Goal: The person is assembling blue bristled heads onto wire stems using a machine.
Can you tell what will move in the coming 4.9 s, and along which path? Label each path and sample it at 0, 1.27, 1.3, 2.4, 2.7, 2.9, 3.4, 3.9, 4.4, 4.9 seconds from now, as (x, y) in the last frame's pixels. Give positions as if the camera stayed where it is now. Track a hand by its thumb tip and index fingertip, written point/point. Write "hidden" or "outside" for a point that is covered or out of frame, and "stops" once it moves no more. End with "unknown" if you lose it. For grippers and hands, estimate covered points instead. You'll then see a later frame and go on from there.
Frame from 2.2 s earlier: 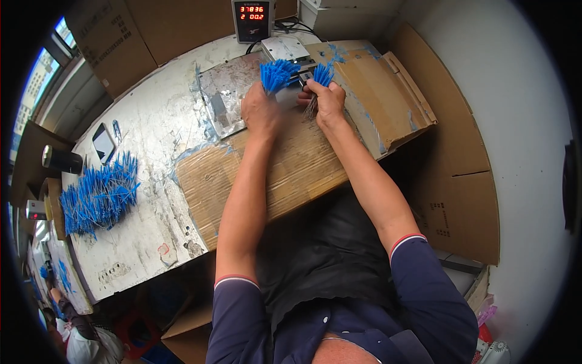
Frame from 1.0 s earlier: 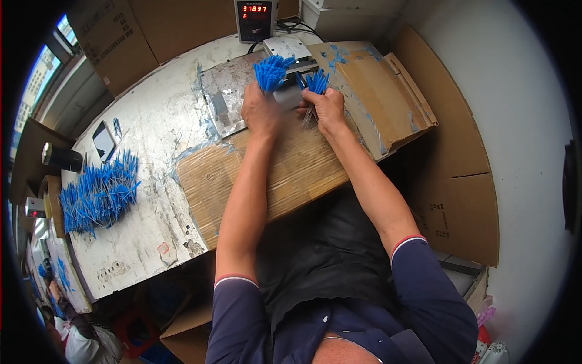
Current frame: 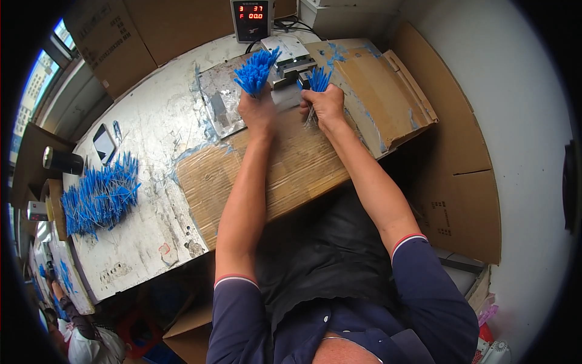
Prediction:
large bundle of blue-tipped wire stems: (256, 75) (277, 77) (278, 78) (280, 77) (279, 78) (282, 79) (272, 75) (256, 73) (247, 74) (268, 76)

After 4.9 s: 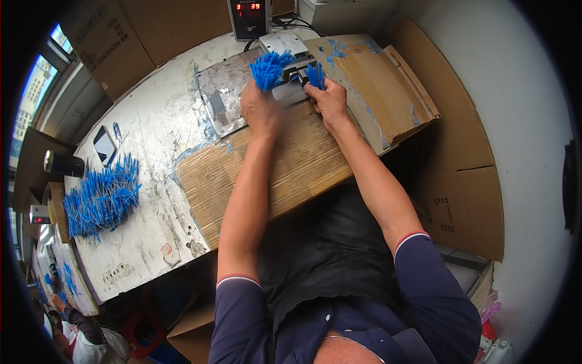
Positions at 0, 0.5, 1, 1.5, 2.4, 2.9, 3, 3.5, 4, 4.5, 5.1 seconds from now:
large bundle of blue-tipped wire stems: (268, 74) (280, 74) (273, 72) (255, 71) (284, 76) (270, 72) (269, 72) (269, 72) (281, 74) (284, 76) (270, 72)
small bundle of blue-tipped wire stems: (316, 81) (323, 88) (326, 85) (320, 78) (317, 90) (312, 88) (313, 86) (316, 78) (332, 74) (324, 87) (296, 90)
left hand: (266, 86)/(263, 83) (275, 91)/(271, 85) (267, 87)/(266, 82) (259, 84)/(256, 81) (272, 90)/(271, 86) (267, 88)/(264, 81) (266, 88)/(264, 80) (267, 87)/(264, 81) (273, 88)/(271, 84) (275, 89)/(271, 86) (282, 81)/(281, 82)
right hand: (307, 88)/(308, 87) (311, 88)/(315, 89) (309, 91)/(317, 88) (305, 86)/(313, 82) (310, 91)/(310, 89) (302, 92)/(306, 92) (300, 91)/(304, 90) (301, 84)/(307, 81) (320, 69)/(318, 74) (317, 88)/(311, 86) (290, 100)/(290, 100)

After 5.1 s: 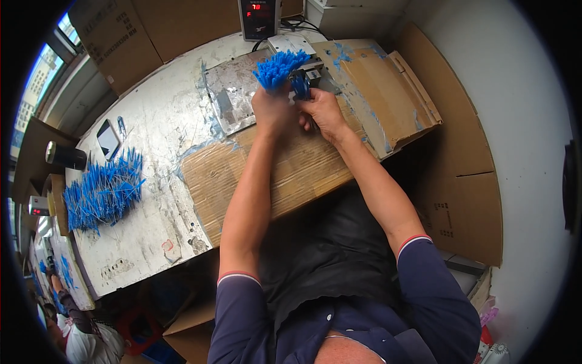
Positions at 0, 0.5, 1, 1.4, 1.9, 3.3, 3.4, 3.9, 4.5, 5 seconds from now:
large bundle of blue-tipped wire stems: (276, 73) (275, 73) (278, 73) (266, 72) (276, 74) (268, 71) (268, 72) (279, 74) (278, 72) (265, 70)
small bundle of blue-tipped wire stems: (302, 92) (308, 95) (312, 97) (324, 86) (325, 83) (321, 81) (321, 82) (322, 88) (318, 90) (318, 91)
left hand: (288, 82)/(287, 83) (287, 83)/(287, 83) (285, 91)/(285, 87) (278, 83)/(277, 83) (278, 84)/(272, 75) (269, 83)/(266, 80) (270, 83)/(266, 80) (279, 88)/(278, 78) (276, 89)/(274, 82) (271, 83)/(266, 76)
right hand: (295, 102)/(295, 101) (300, 99)/(299, 100) (300, 103)/(303, 101) (309, 89)/(314, 86) (312, 84)/(314, 85) (309, 87)/(311, 84) (307, 86)/(310, 84) (311, 92)/(311, 88) (310, 93)/(311, 93) (308, 94)/(309, 92)

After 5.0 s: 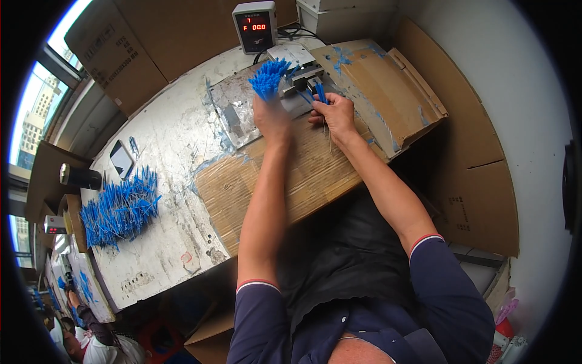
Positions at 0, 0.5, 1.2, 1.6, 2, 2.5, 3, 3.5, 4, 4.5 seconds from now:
large bundle of blue-tipped wire stems: (267, 82) (269, 82) (283, 83) (289, 84) (281, 83) (276, 83) (289, 85) (291, 85) (276, 83) (275, 83)
small bundle of blue-tipped wire stems: (322, 97) (326, 91) (328, 94) (322, 97) (322, 97) (321, 89) (319, 95) (314, 98) (311, 89) (309, 87)
left hand: (275, 94)/(270, 87) (277, 93)/(270, 85) (281, 98)/(276, 89) (285, 100)/(281, 94) (279, 99)/(275, 95) (274, 96)/(272, 94) (284, 99)/(280, 94) (286, 100)/(280, 94) (276, 97)/(273, 92) (278, 95)/(274, 92)
right hand: (312, 102)/(313, 99) (314, 95)/(318, 94) (314, 93)/(315, 92) (311, 94)/(310, 95) (310, 100)/(312, 96) (309, 93)/(313, 91) (312, 95)/(311, 93) (312, 98)/(315, 94) (309, 94)/(314, 95) (305, 92)/(317, 92)

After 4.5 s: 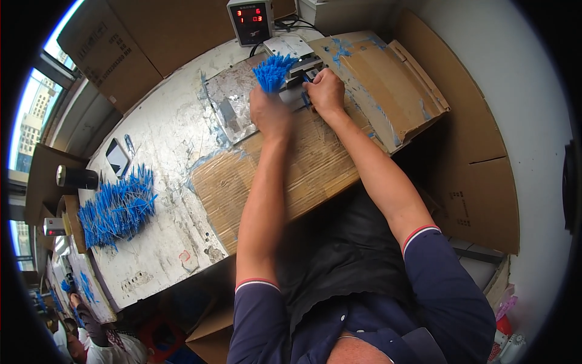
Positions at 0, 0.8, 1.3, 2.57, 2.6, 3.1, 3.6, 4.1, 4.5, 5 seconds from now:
large bundle of blue-tipped wire stems: (272, 76) (288, 77) (255, 75) (289, 78) (290, 78) (276, 76) (272, 76) (282, 76) (287, 77) (274, 76)
single blue-tipped wire stem: (306, 101) (306, 101) (306, 101) (307, 106) (308, 106) (309, 87) (307, 84) (316, 151) (326, 139) (322, 121)
left hand: (275, 89)/(271, 85) (283, 93)/(279, 87) (266, 88)/(259, 81) (282, 94)/(279, 88) (283, 94)/(280, 89) (277, 93)/(274, 86) (277, 88)/(272, 81) (280, 91)/(276, 82) (282, 92)/(279, 87) (280, 88)/(273, 88)
right hand: (303, 85)/(316, 84) (332, 97)/(340, 91) (332, 118)/(337, 118) (312, 113)/(320, 111) (312, 114)/(320, 111) (315, 97)/(317, 98) (312, 95)/(314, 96) (307, 112)/(316, 115) (322, 145)/(331, 143) (329, 125)/(333, 127)

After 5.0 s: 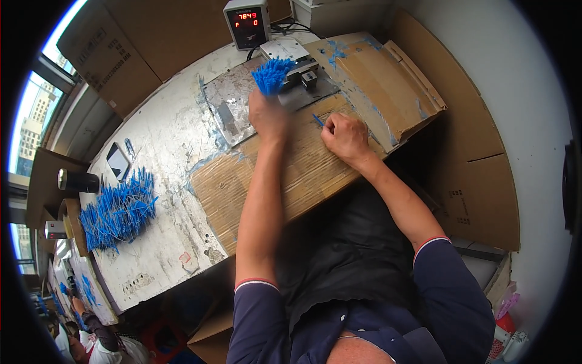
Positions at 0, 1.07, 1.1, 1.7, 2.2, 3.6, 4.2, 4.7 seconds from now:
large bundle of blue-tipped wire stems: (271, 78) (273, 78) (275, 77) (289, 82) (279, 81) (277, 108) (284, 107) (293, 120)
single blue-tipped wire stem: (319, 122) (305, 83) (304, 83) hidden hidden hidden hidden hidden
left hand: (278, 91)/(271, 91) (276, 93)/(270, 86) (276, 93)/(270, 86) (281, 99)/(276, 93) (277, 92)/(276, 88) (286, 111)/(281, 101) (276, 115)/(275, 113) (281, 127)/(280, 121)
right hand: (327, 126)/(331, 127) (307, 89)/(310, 90) (307, 88)/(310, 90) (315, 78)/(316, 86) (327, 60)/(321, 70) (273, 57)/(253, 60) (270, 100)/(273, 84) (299, 95)/(292, 91)

